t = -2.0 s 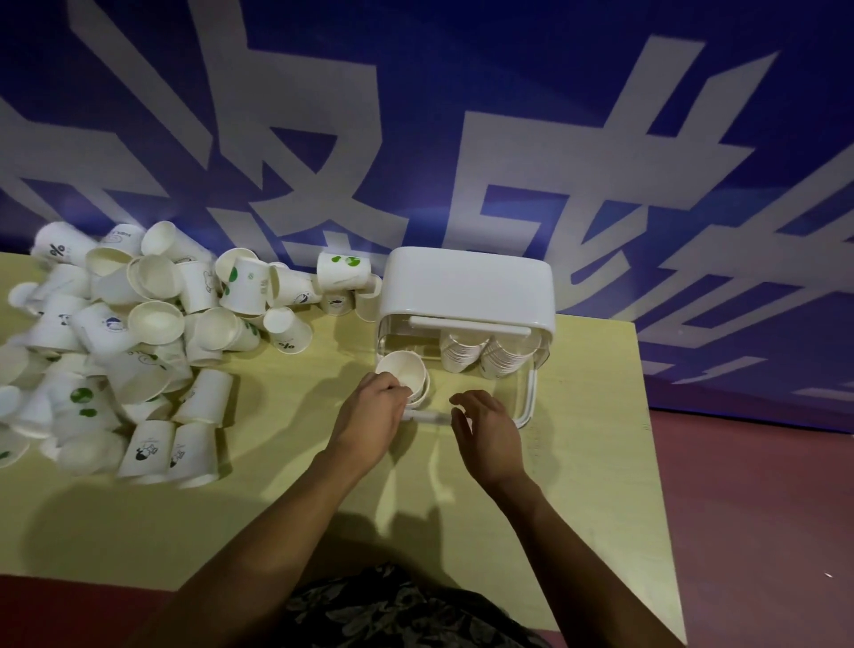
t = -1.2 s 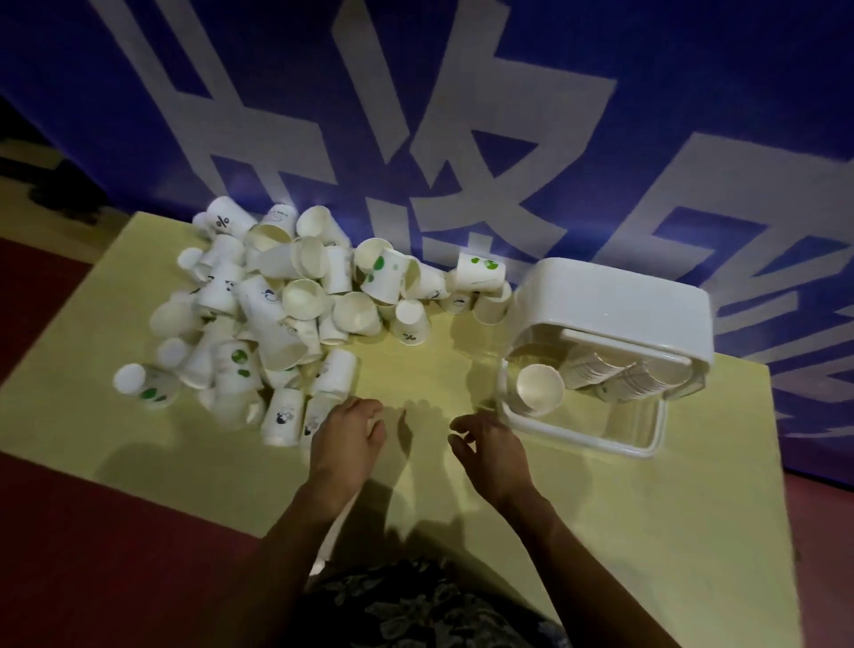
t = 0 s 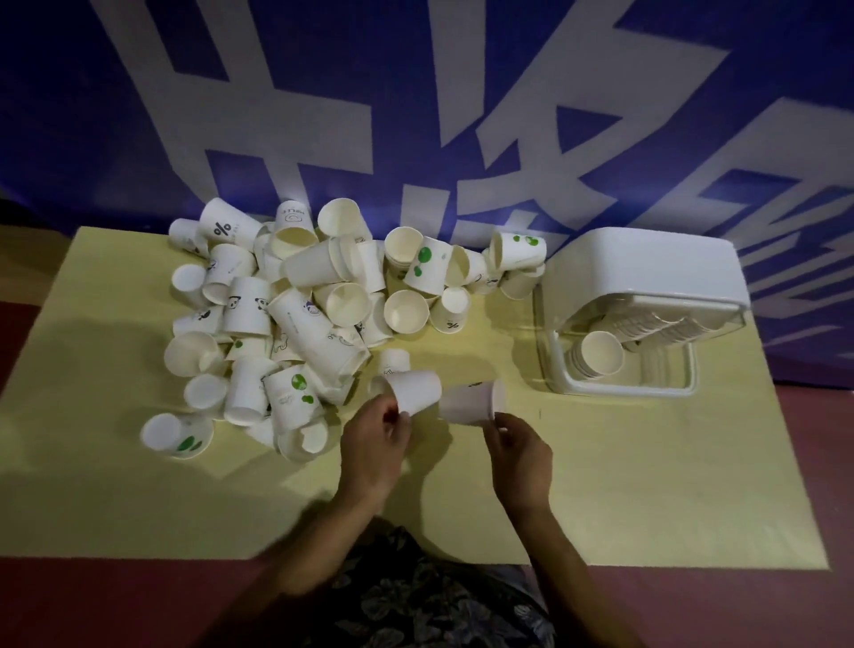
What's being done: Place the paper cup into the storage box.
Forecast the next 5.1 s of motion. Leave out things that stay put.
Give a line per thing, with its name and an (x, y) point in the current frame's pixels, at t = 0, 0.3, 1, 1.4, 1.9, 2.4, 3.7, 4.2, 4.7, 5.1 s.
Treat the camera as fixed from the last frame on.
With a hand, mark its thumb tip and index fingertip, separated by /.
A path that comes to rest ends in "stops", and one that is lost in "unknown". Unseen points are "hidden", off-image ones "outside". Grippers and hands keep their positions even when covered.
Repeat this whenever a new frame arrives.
white paper cup with dark print: (408, 391) (488, 350) (595, 340) (627, 339) (612, 350) (607, 350) (607, 350) (607, 350) hidden hidden
white paper cup with dark print: (471, 402) (575, 370) (627, 351) (660, 359) hidden hidden hidden hidden hidden hidden
white paper cup with small print: (394, 363) (394, 363) (394, 363) (394, 363) (394, 363) (394, 363) (396, 387) (435, 369) (623, 337) (605, 349)
paper cup with green circles: (294, 395) (294, 395) (294, 395) (294, 395) (294, 395) (294, 395) (276, 361) (334, 357) (529, 344) (592, 341)
left hand: (404, 412)/(402, 416) (486, 374)/(492, 362) (610, 358)/(612, 351) (639, 361)/(643, 350) (617, 365)/(618, 355) (406, 408)/(406, 401) (301, 389)/(258, 356) (303, 343)/(305, 334) (506, 333)/(515, 331) (574, 332)/(583, 332)
right hand: (489, 425)/(488, 421) (585, 396)/(583, 388) (618, 379)/(616, 388) (644, 374)/(635, 358) (646, 390)/(635, 382) (497, 425)/(490, 422) (402, 406)/(404, 404) (456, 384)/(448, 386) (638, 365)/(634, 352) (614, 377)/(615, 386)

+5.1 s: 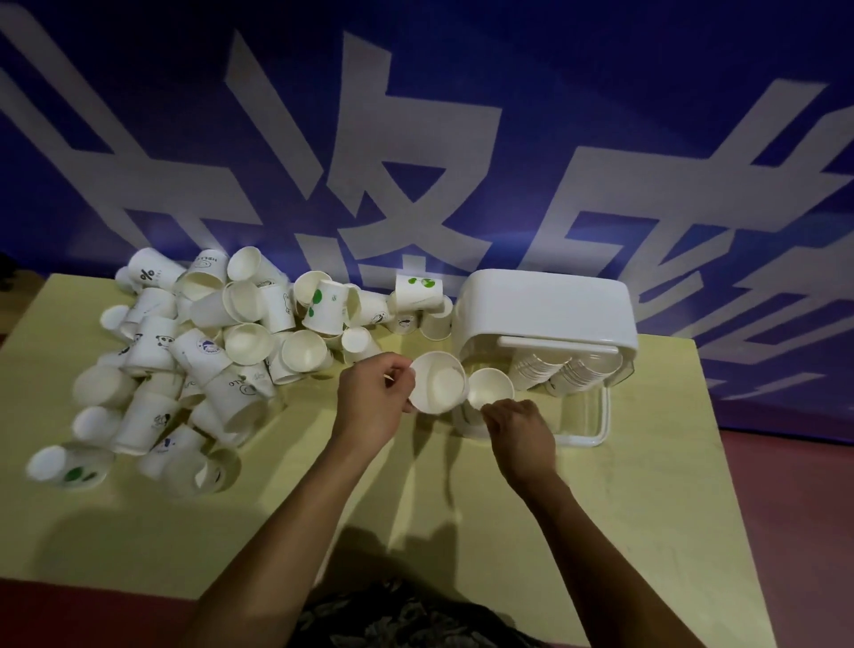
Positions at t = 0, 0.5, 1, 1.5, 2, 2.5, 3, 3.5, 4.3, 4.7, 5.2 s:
paper cup with green circles: (436, 382) (492, 387) (489, 392) (489, 392) (489, 392) (489, 392) (489, 392) (489, 392) hidden hidden hidden
white paper cup: (303, 353) (303, 353) (303, 353) (303, 353) (297, 343) (291, 341) (323, 354) (414, 354) (470, 365) (491, 386) (492, 389)
white paper cup with small print: (359, 345) (359, 345) (359, 345) (359, 345) (364, 346) (372, 375) (394, 394) (506, 371) (490, 393) hidden hidden
left hand: (406, 372)/(416, 372) (465, 379)/(470, 380) (442, 393)/(443, 394) (309, 376)/(305, 360) (301, 351)/(304, 352) (290, 354)/(292, 355) (322, 374)/(325, 372) (413, 379)/(416, 378) (476, 393)/(482, 388) (490, 406)/(495, 406) (377, 407)/(381, 400)
right hand: (493, 421)/(492, 430) (532, 418)/(529, 403) (500, 429)/(494, 423) (370, 407)/(372, 395) (339, 351)/(365, 330) (354, 397)/(378, 352) (372, 420)/(404, 367) (499, 404)/(501, 402) (508, 420)/(499, 407) (537, 433)/(529, 418) (434, 429)/(434, 435)

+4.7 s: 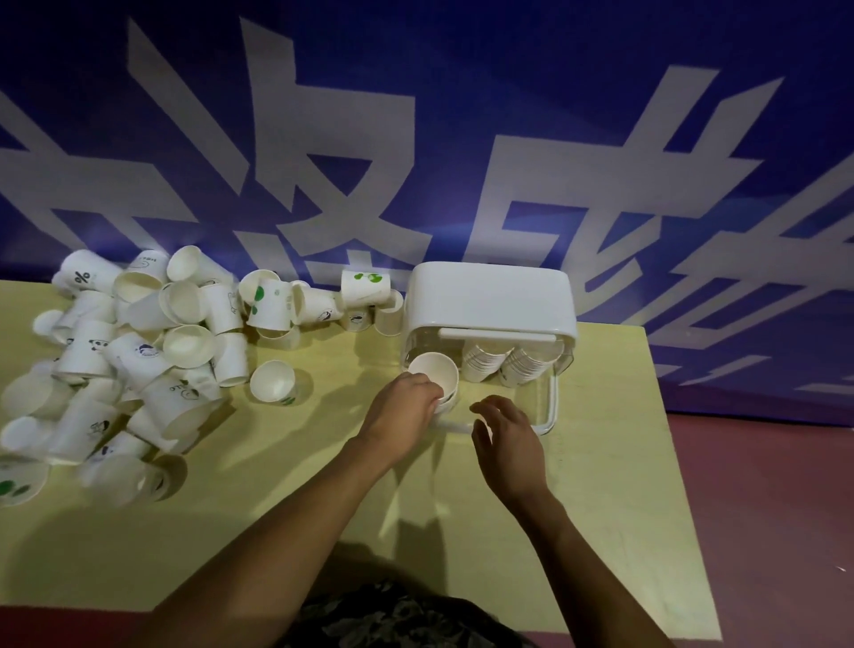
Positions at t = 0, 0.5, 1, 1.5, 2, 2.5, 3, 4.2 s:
white paper cup with line drawing: (175, 404) (175, 404) (183, 393) (182, 395) (235, 376) (339, 373) (379, 378) (442, 375)
white paper cup: (274, 382) (274, 382) (274, 382) (278, 383) (302, 372) (425, 365) (438, 384) hidden
left hand: (431, 398)/(437, 398) (314, 403)/(320, 397) (170, 426)/(165, 398) (140, 387)/(148, 376) (193, 364)/(196, 368) (303, 359)/(309, 362) (345, 368)/(353, 369) (360, 374)/(363, 378)
right hand: (479, 423)/(471, 408) (374, 424)/(374, 429) (274, 423)/(274, 403) (276, 420)/(276, 399) (299, 390)/(297, 385) (423, 394)/(418, 386) (441, 410)/(435, 414) (427, 412)/(421, 408)

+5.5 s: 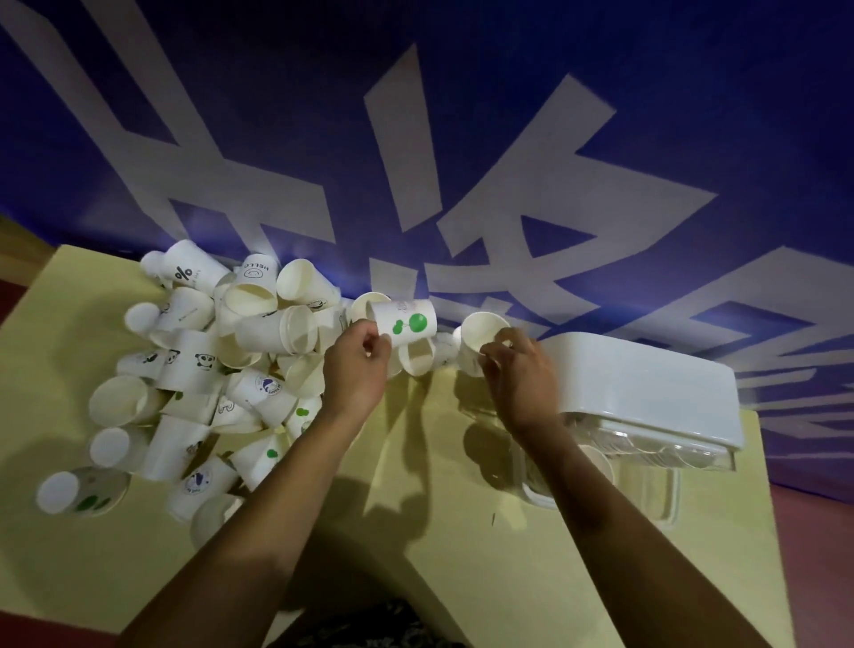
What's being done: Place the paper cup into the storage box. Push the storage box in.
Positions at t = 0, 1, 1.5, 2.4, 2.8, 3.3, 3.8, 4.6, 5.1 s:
paper cup with green dots: (403, 322) (550, 472) (595, 475) (573, 467) (580, 437) (566, 421) hidden hidden hidden
paper cup with green circles: (480, 339) (593, 473) (590, 477) hidden hidden hidden hidden hidden hidden
stack of nested paper cups: (588, 470) (588, 470) (588, 470) (566, 474) (572, 441) (555, 427) stops
white paper cup with dark logo: (218, 521) (218, 521) (218, 521) (218, 521) (218, 521) (218, 521) (218, 521) (221, 493) (230, 483)
paper cup with green circles: (260, 460) (260, 460) (260, 460) (260, 460) (260, 460) (260, 460) (260, 460) (263, 463) (287, 486)
left hand: (383, 336)/(384, 348) (557, 510)/(555, 493) (606, 516)/(606, 499) (570, 486)/(539, 465) (582, 461)/(572, 461) (567, 453)/(567, 445) (385, 482)/(381, 464) (231, 508)/(233, 497) (223, 498)/(237, 487)
right hand: (483, 359)/(483, 356) (600, 517)/(594, 517) (607, 515)/(599, 499) (603, 499)/(597, 475) (602, 473)/(582, 461) (592, 440)/(574, 433) (467, 505)/(458, 500) (264, 476)/(254, 439) (289, 485)/(285, 485)

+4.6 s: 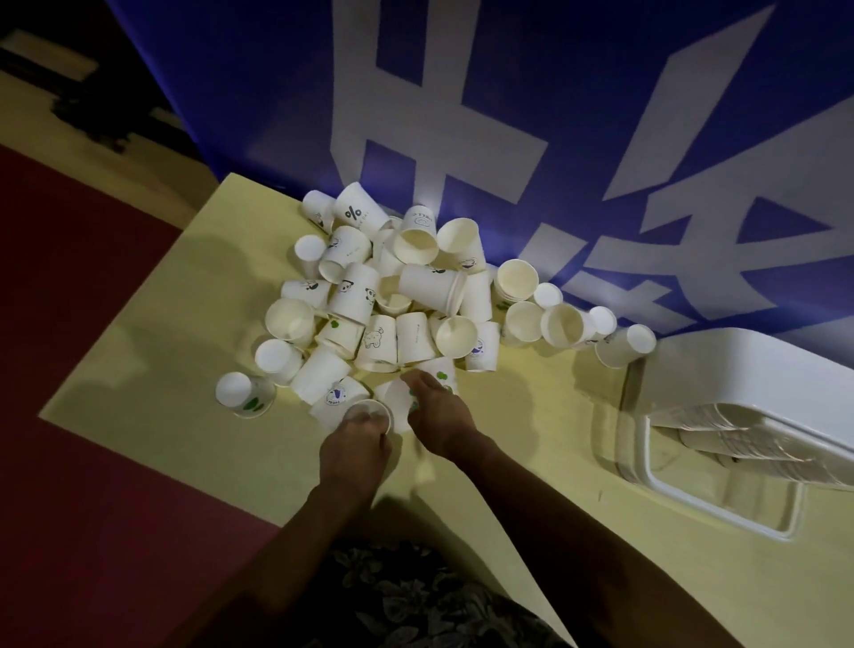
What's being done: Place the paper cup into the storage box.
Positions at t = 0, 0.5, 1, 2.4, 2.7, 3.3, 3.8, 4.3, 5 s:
white paper cup with dark logo: (367, 418) (384, 409) (533, 406) (722, 481) stops
paper cup with green circles: (399, 399) (425, 423) (577, 446) (759, 495) (766, 498) (772, 504) stops
white paper cup: (455, 335) (455, 335) (455, 335) (455, 335) (455, 335) (455, 335) (455, 335) (456, 350) (582, 393)
white paper cup with small print: (567, 326) (567, 326) (567, 326) (567, 326) (567, 326) (567, 326) (567, 326) (568, 328) (632, 427)
left hand: (387, 431)/(384, 423) (391, 418)/(398, 412) (537, 425)/(537, 428) (746, 511)/(739, 521) (741, 508)/(738, 511) (641, 473)/(644, 468) (468, 392)/(451, 363) (459, 378)/(461, 365) (581, 422)/(582, 420)
right hand: (415, 409)/(404, 375) (442, 420)/(436, 421) (591, 465)/(587, 464) (776, 541)/(774, 543) (774, 543)/(778, 549) (702, 507)/(695, 499) (584, 429)/(575, 406) (588, 359)/(575, 346) (643, 448)/(641, 455)

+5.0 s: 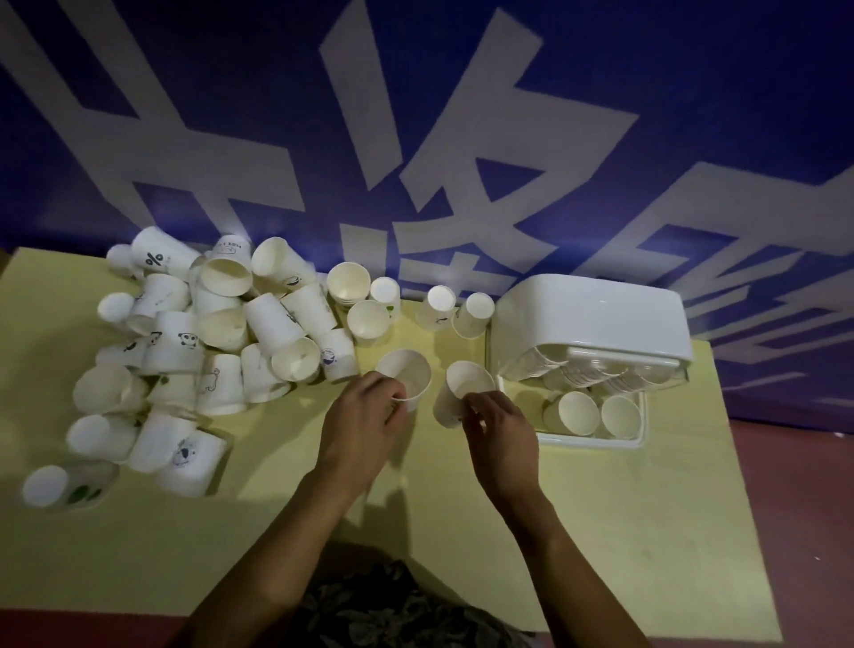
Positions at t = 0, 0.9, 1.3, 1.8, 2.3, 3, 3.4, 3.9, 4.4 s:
white paper cup: (403, 375) (595, 404) (577, 411) stops
white paper cup with small print: (463, 391) (655, 413) (628, 417) stops
white paper cup with dark print: (295, 359) (295, 359) (295, 359) (295, 359) (295, 359) (297, 359) (295, 363) (310, 395) (399, 397)
paper cup with blue logo: (336, 354) (336, 354) (336, 354) (336, 354) (336, 354) (336, 354) (330, 348) (355, 405) (451, 417)
left hand: (401, 404)/(400, 402) (599, 430)/(605, 427) (589, 425)/(589, 429) (582, 426)/(580, 413) (420, 416)/(417, 403) (310, 375)/(309, 364) (300, 381)/(304, 380) (312, 402)/(315, 403) (402, 412)/(403, 414)
right hand: (467, 409)/(468, 416) (669, 446)/(662, 440) (639, 452)/(634, 449) (621, 449)/(621, 434) (493, 450)/(485, 443) (347, 386)/(348, 358) (327, 359)/(332, 333) (367, 399)/(366, 401) (462, 431)/(463, 430)

